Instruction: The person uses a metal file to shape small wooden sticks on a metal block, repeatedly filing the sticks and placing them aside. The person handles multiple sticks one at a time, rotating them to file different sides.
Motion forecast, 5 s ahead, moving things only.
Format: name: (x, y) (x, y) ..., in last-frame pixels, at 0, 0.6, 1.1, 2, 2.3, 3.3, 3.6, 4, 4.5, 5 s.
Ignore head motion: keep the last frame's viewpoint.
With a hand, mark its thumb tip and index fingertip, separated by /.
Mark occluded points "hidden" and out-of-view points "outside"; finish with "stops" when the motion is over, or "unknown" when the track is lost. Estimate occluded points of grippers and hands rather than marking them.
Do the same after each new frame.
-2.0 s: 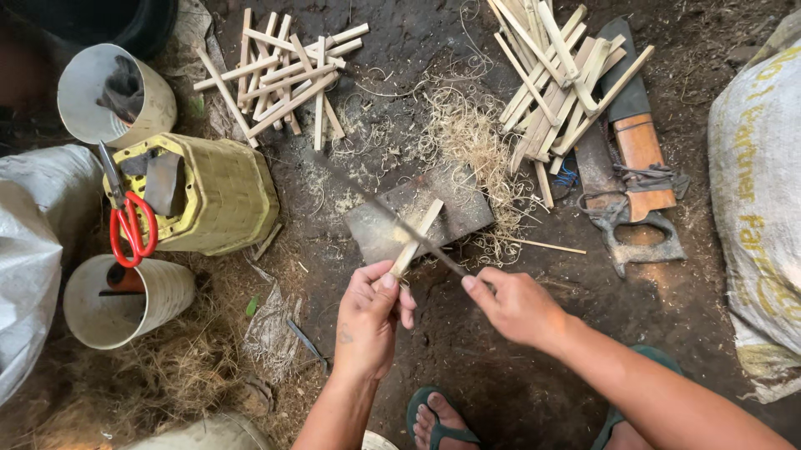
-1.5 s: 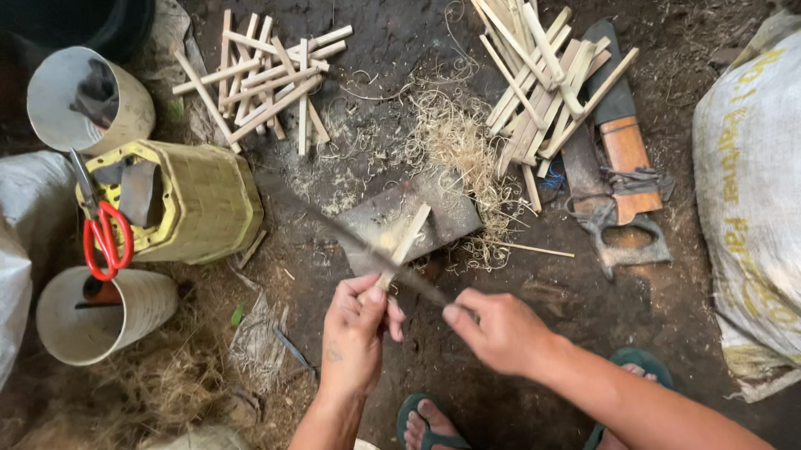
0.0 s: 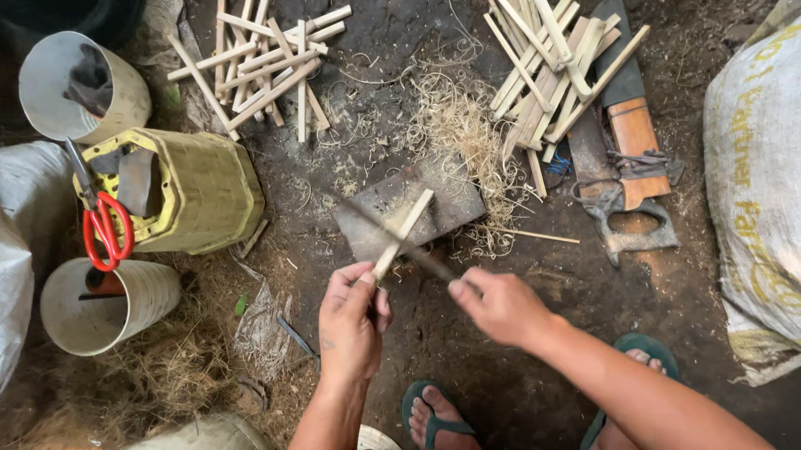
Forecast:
machete with wooden handle: (416, 254) (445, 214) (397, 252) (448, 207) (445, 214) (447, 236) (463, 227) (458, 209) (450, 241) (403, 290)
flat bamboo stick: (403, 234) (403, 243) (405, 230) (400, 242) (405, 248) (404, 246) (409, 248) stops
left hand: (367, 277)/(374, 270) (367, 276)/(373, 272) (364, 274)/(380, 264) (369, 288)/(386, 262) (385, 285)/(399, 262) (379, 286)/(399, 263) (380, 288)/(399, 267) (381, 286)/(403, 271) stops
right hand: (454, 289)/(467, 294) (474, 250)/(486, 259) (455, 295)/(468, 297) (480, 243)/(501, 257) (475, 254)/(494, 267) (474, 276)/(488, 286) (477, 278)/(491, 291) (491, 248)/(504, 257) (480, 271)/(491, 282) (459, 312)/(474, 315)

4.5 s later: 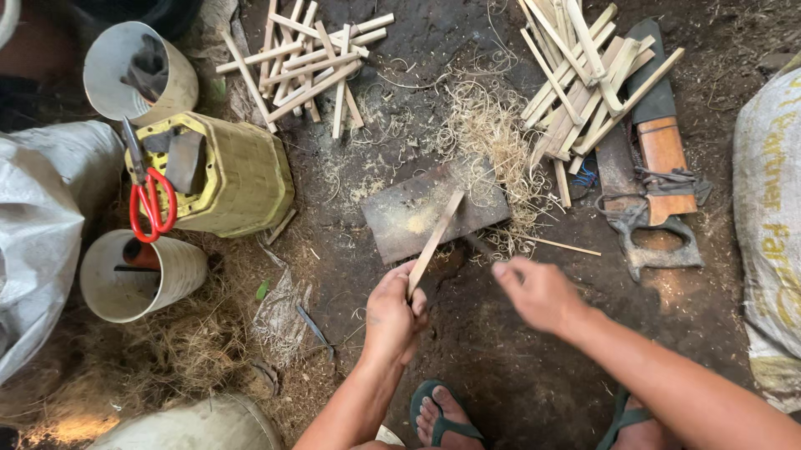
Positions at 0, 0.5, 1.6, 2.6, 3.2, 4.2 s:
machete with wooden handle: (469, 238) (420, 281) (435, 257) (426, 288) (471, 220) (447, 277)
left hand: (400, 276)/(423, 264) (397, 277)/(423, 264) (396, 280)/(418, 264) (416, 274)/(438, 259) (427, 281)/(443, 262) (418, 279)/(434, 266)
right hand: (498, 269)/(507, 281) (474, 307)/(488, 312) (488, 285)/(505, 298) (488, 311)/(508, 314) (507, 255)/(521, 269) (497, 291)/(516, 295)

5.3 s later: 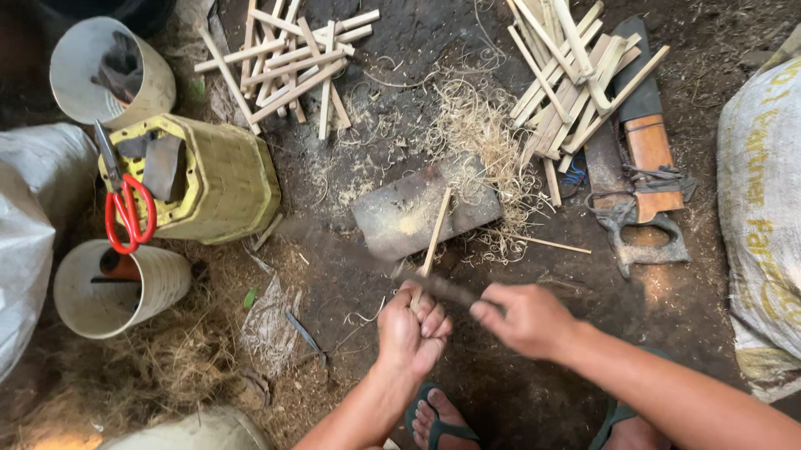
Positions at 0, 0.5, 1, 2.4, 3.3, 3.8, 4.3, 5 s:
machete with wooden handle: (428, 283) (435, 233) (452, 221) (470, 212) (421, 276) (452, 238) (406, 280) (439, 250)
right hand: (478, 310)/(490, 311) (480, 259)/(502, 261) (489, 246)/(508, 249) (501, 243)/(521, 255) (478, 300)/(497, 301) (492, 272)/(507, 284) (472, 304)/(499, 300) (487, 281)/(510, 286)

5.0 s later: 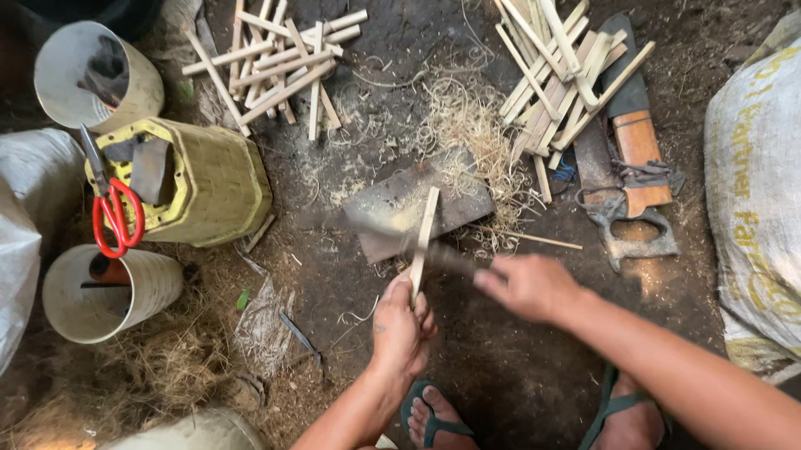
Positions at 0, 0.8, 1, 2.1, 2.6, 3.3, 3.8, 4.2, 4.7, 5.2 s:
machete with wooden handle: (428, 251) (455, 232) (454, 236) (460, 208) (397, 253) (397, 253) (397, 253) (449, 222) (452, 204) (438, 219)
flat bamboo stick: (423, 244) (421, 248) (421, 251) (410, 245) (453, 252) (477, 241) (414, 254) (287, 277) (391, 252) (407, 258)
left hand: (405, 281)/(422, 278) (401, 285)/(418, 267) (402, 286)/(421, 270) (410, 288)/(399, 262) (428, 320)/(437, 301) (396, 324)/(400, 310) (413, 299)/(410, 279) (256, 259)/(291, 282) (397, 231)/(401, 222) (413, 237)/(417, 230)
right hand: (477, 282)/(500, 286) (486, 266)/(506, 275) (486, 276)/(508, 280) (502, 242)/(525, 238) (463, 248)/(446, 242) (525, 166)/(514, 169) (418, 227)/(415, 216) (488, 267)/(512, 236) (484, 268)/(484, 288) (469, 261)/(472, 292)

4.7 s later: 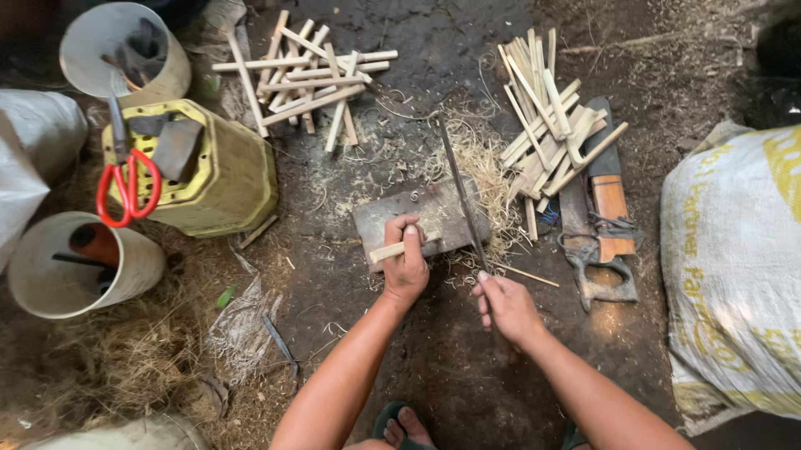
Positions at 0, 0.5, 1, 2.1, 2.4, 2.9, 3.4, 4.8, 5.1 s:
machete with wooden handle: (466, 210) (451, 222) (456, 207) (455, 237) (467, 225) (457, 221) stops
flat bamboo stick: (404, 246) (413, 258) (413, 262) (419, 265) (348, 253) (372, 268) (400, 277) (370, 86) (346, 68)
left hand: (412, 228)/(417, 220) (427, 235)/(431, 229) (426, 237)/(431, 231) (433, 240)/(439, 235) (357, 230)/(363, 222) (338, 250)/(355, 236) (347, 257)/(362, 248) (370, 243)/(371, 243) (414, 269)/(382, 206)
right hand: (482, 275)/(478, 295) (469, 267)/(466, 296) (476, 257)/(468, 285) (468, 266)/(471, 295) (482, 260)/(493, 278) (472, 271)/(497, 258) (424, 328)/(420, 333) (411, 140)/(437, 114) (510, 194)/(524, 181)

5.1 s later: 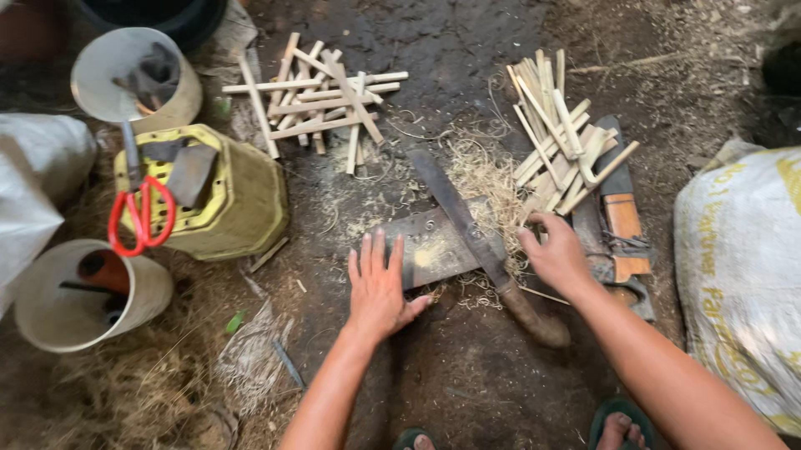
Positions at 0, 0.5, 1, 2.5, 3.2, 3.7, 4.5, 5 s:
machete with wooden handle: (476, 241) (476, 241) (476, 241) (476, 241) (509, 235) (470, 252) (457, 256) (478, 219)
bamboo stick with knobby end: (567, 121) (567, 121) (545, 135) (418, 274) (425, 260) (441, 255) stops
left hand: (427, 300)/(396, 237) (413, 300)/(413, 227) (432, 298)/(401, 246) (382, 268)/(368, 240) (437, 268)/(430, 250) (438, 270)/(432, 261) (438, 255)/(438, 251) (435, 255)/(435, 252)
right hand: (520, 226)/(534, 213) (569, 178)/(582, 168) (568, 190)/(561, 195) (466, 302)/(480, 267) (507, 310)/(508, 299) (489, 314)/(487, 327) (477, 296)/(480, 320) (503, 288)/(486, 310)

